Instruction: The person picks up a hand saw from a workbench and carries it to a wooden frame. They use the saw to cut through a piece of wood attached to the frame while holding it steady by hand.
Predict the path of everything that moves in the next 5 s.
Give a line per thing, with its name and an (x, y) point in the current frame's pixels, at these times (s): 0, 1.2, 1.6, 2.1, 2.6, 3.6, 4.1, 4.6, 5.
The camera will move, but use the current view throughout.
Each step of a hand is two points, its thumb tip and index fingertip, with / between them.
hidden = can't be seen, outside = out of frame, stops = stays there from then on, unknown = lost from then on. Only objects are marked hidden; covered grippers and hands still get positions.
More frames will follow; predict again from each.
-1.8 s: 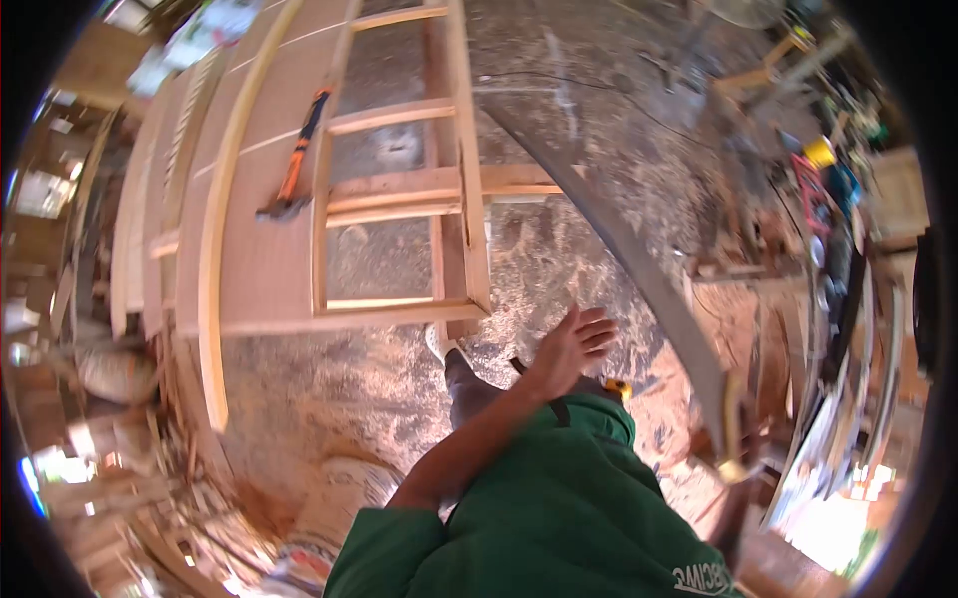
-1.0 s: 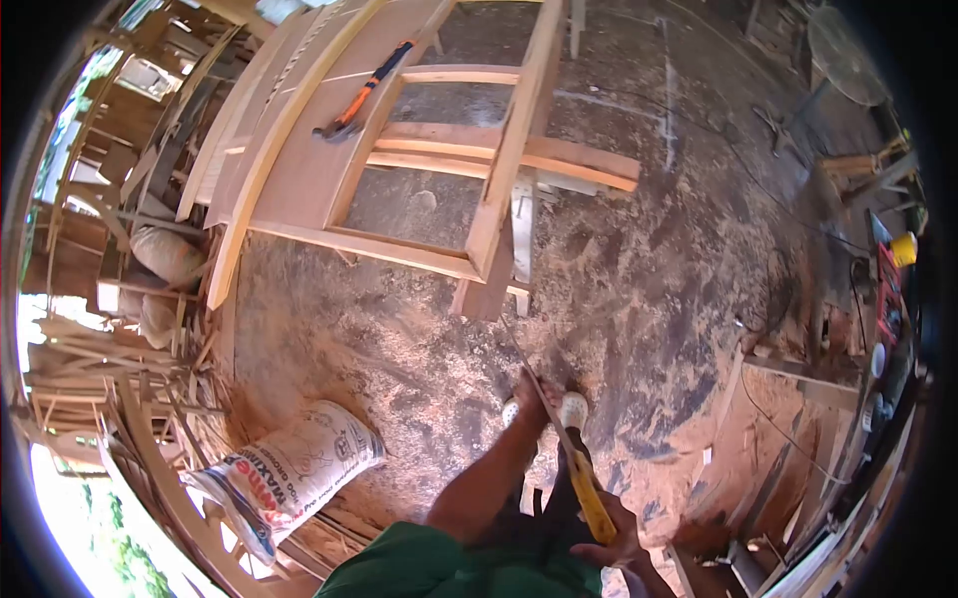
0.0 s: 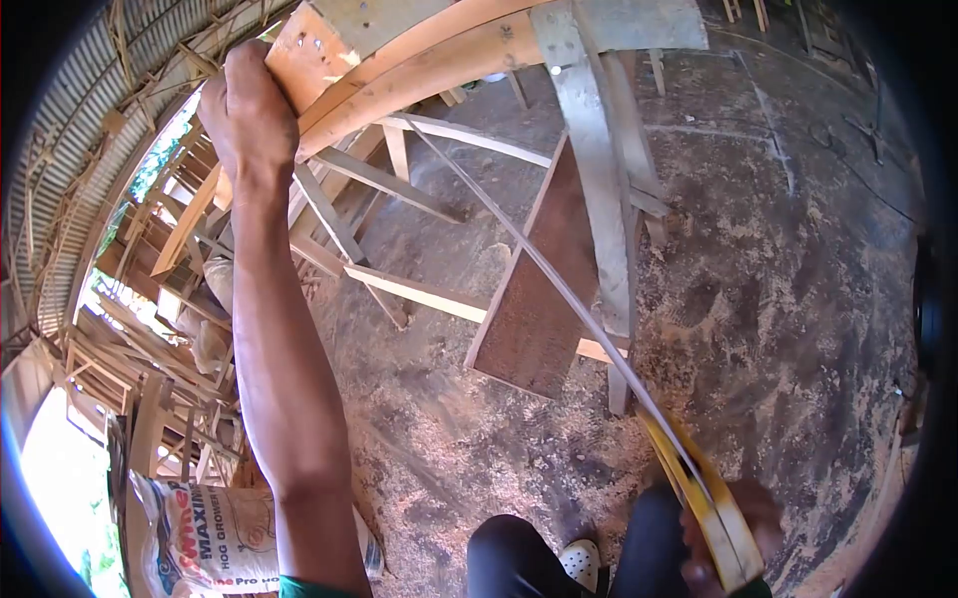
hand saw with yellow handle: (617, 359) (583, 399) (582, 427) (562, 456) (614, 511) (590, 531) (633, 567) outside (594, 591)
left hand: (250, 45)/(270, 78) (257, 48)/(284, 58) (262, 55)/(299, 65) (259, 49)/(288, 66) (266, 54)/(298, 65) (281, 60)/(309, 72) (289, 53)/(316, 72) (286, 51)/(316, 62) (270, 46)/(301, 56)
right hand: (666, 565)/(685, 532) (586, 589)/(640, 561) outside outside outside outside outside unknown

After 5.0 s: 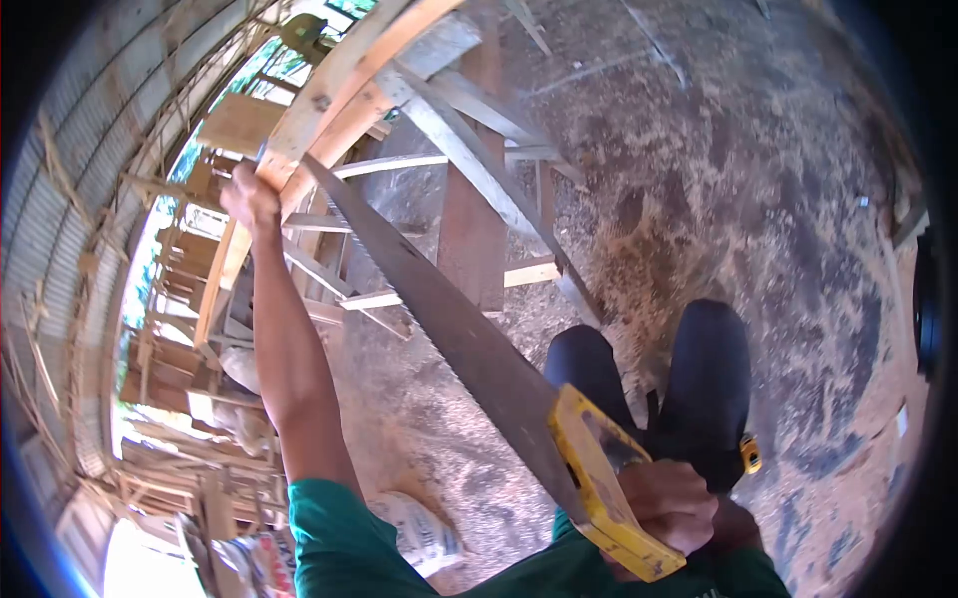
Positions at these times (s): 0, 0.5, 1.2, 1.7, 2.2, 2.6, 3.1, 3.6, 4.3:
hand saw with yellow handle: (486, 362) (420, 295) (466, 331) (481, 330) (420, 301) (408, 283) (452, 320) (472, 320) (388, 283)
right hand: (608, 543)/(621, 521) (530, 448)/(550, 423) (568, 509)/(579, 484) (588, 534)/(605, 503) (522, 449)/(531, 426) (525, 445)/(524, 409) (569, 516)/(577, 498) (577, 528)/(603, 509) outside

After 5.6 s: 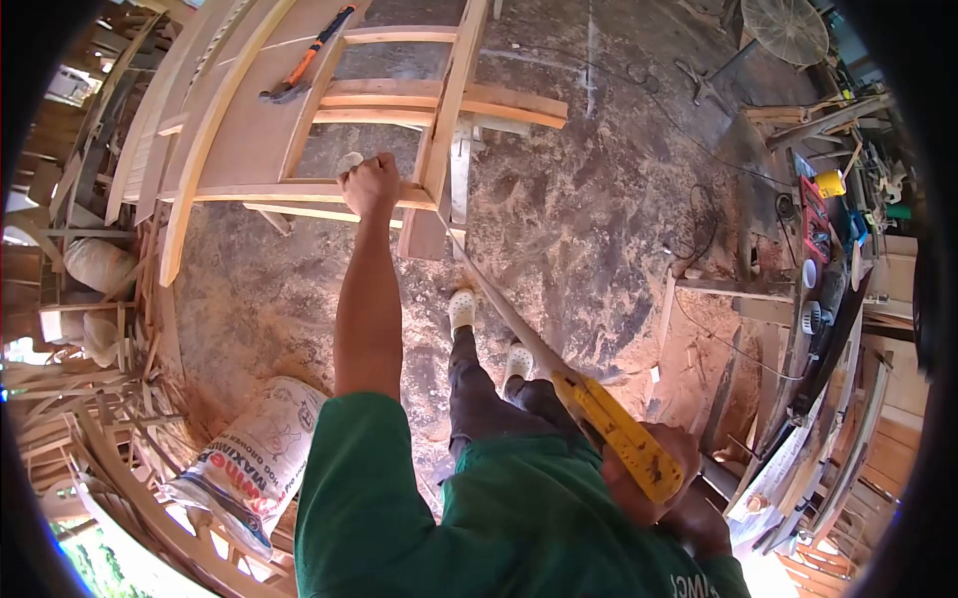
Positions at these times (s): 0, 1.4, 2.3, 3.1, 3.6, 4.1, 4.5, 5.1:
hand saw with yellow handle: (539, 347) (581, 397) (498, 258) (457, 232) (456, 236) (470, 247) (489, 273) (518, 320)
right hand: (605, 467)/(619, 457) (628, 520)/(646, 508) (515, 315)/(527, 318) (474, 280)/(483, 281) (472, 285)/(482, 285) (493, 300)/(501, 299) (518, 354)/(527, 349) (559, 407)/(568, 400)

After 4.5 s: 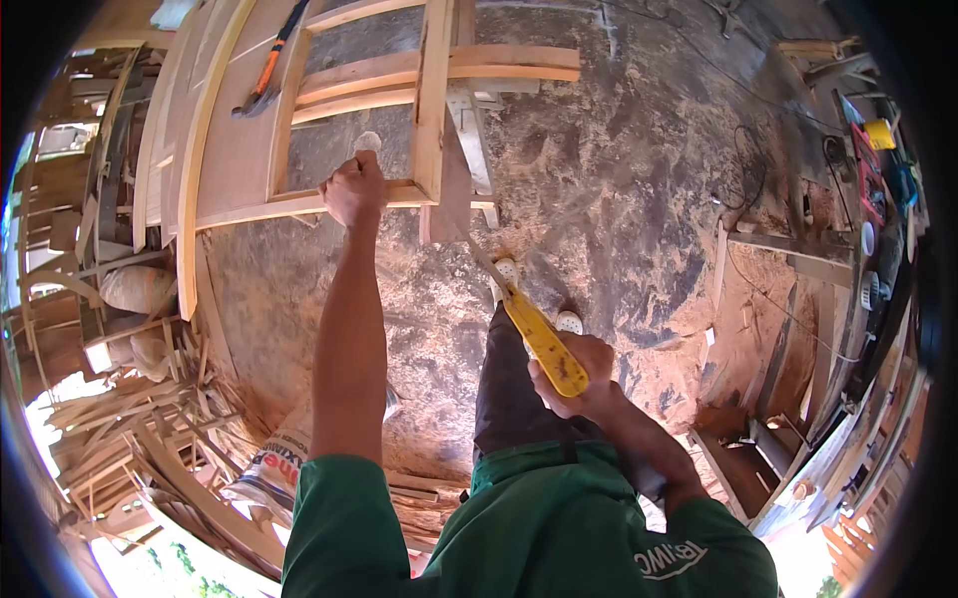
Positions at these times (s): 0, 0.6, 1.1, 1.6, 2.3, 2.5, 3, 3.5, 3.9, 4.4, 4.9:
hand saw with yellow handle: (498, 281) (533, 341) (527, 351) (550, 352) (551, 361) (552, 365) (532, 332) (530, 351) (539, 357) (496, 387) (486, 296)
right hand: (538, 375)/(548, 369) (581, 441)/(592, 434) (585, 468)/(595, 459) (588, 446)/(593, 429) (590, 457)/(598, 442) (591, 477)/(600, 463) (569, 433)/(575, 429) (576, 462)/(589, 460) (587, 472)/(601, 470) (581, 532)/(597, 523) (541, 417)/(553, 406)

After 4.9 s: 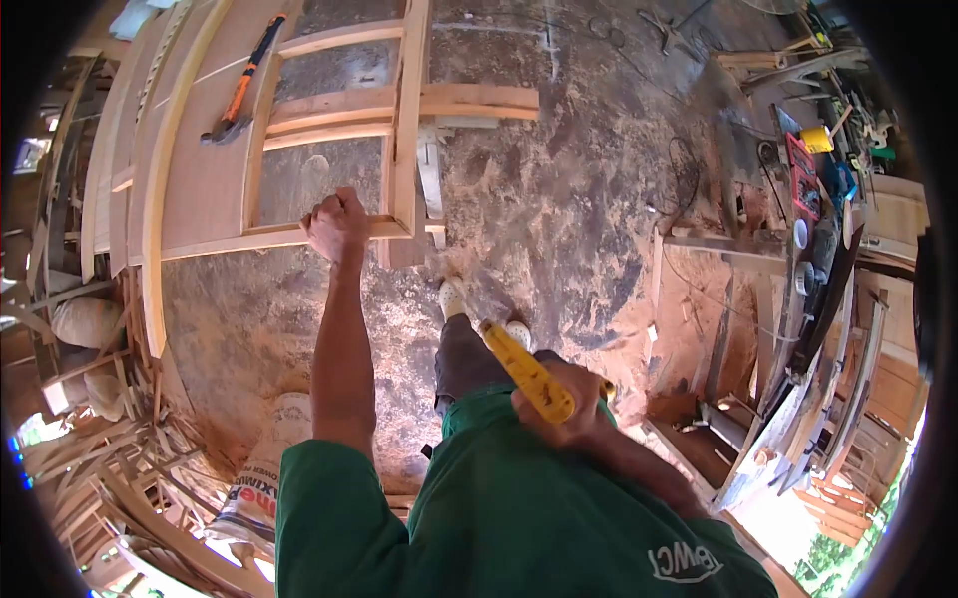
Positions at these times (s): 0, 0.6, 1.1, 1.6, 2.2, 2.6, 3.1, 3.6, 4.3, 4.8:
hand saw with yellow handle: (476, 321) (529, 352) (496, 325) (511, 327) (538, 377) (467, 301) (473, 298) (510, 333) (545, 374) (536, 380)
left hand: (340, 190)/(346, 210) (339, 191)/(347, 214) (339, 188)/(347, 210) (341, 193)/(352, 216) (340, 191)/(348, 215) (341, 192)/(348, 216) (341, 194)/(353, 217) (340, 192)/(349, 218) (335, 190)/(336, 208) (317, 248)/(282, 254)
right hand: (533, 415)/(541, 405) (585, 461)/(595, 447) (553, 426)/(564, 416) (580, 470)/(598, 458) (621, 513)/(637, 494) (519, 394)/(529, 383) (549, 427)/(568, 414) (580, 485)/(600, 459) (602, 474)/(620, 460) (600, 471)/(605, 458)

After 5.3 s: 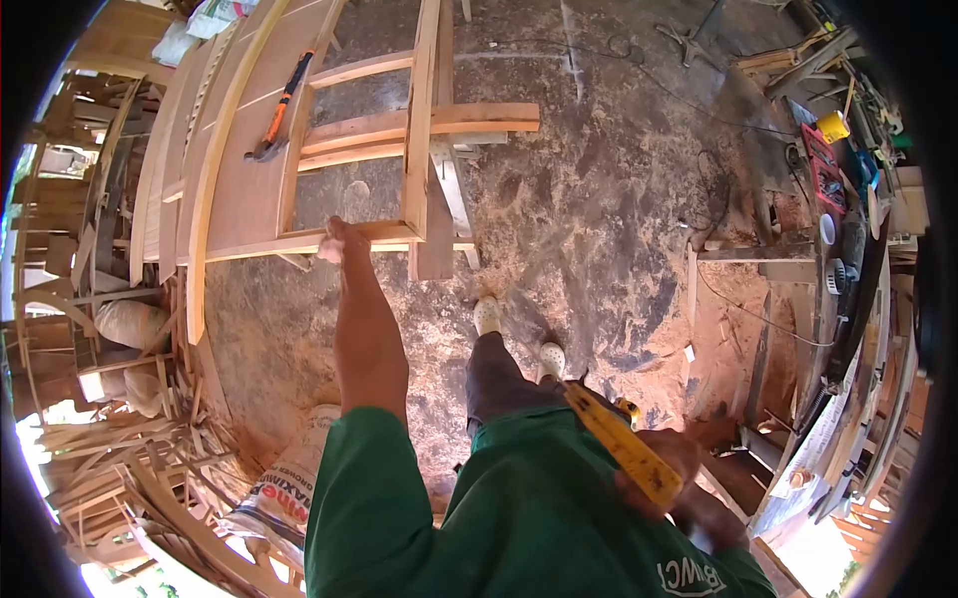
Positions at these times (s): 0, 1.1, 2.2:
hand saw with yellow handle: (551, 374) (535, 356) (401, 226)
left hand: (359, 225)/(343, 229) (334, 220)/(331, 237) (345, 252)/(338, 234)
right hand: (616, 481)/(623, 464) (592, 440)/(609, 435) (446, 287)/(463, 279)

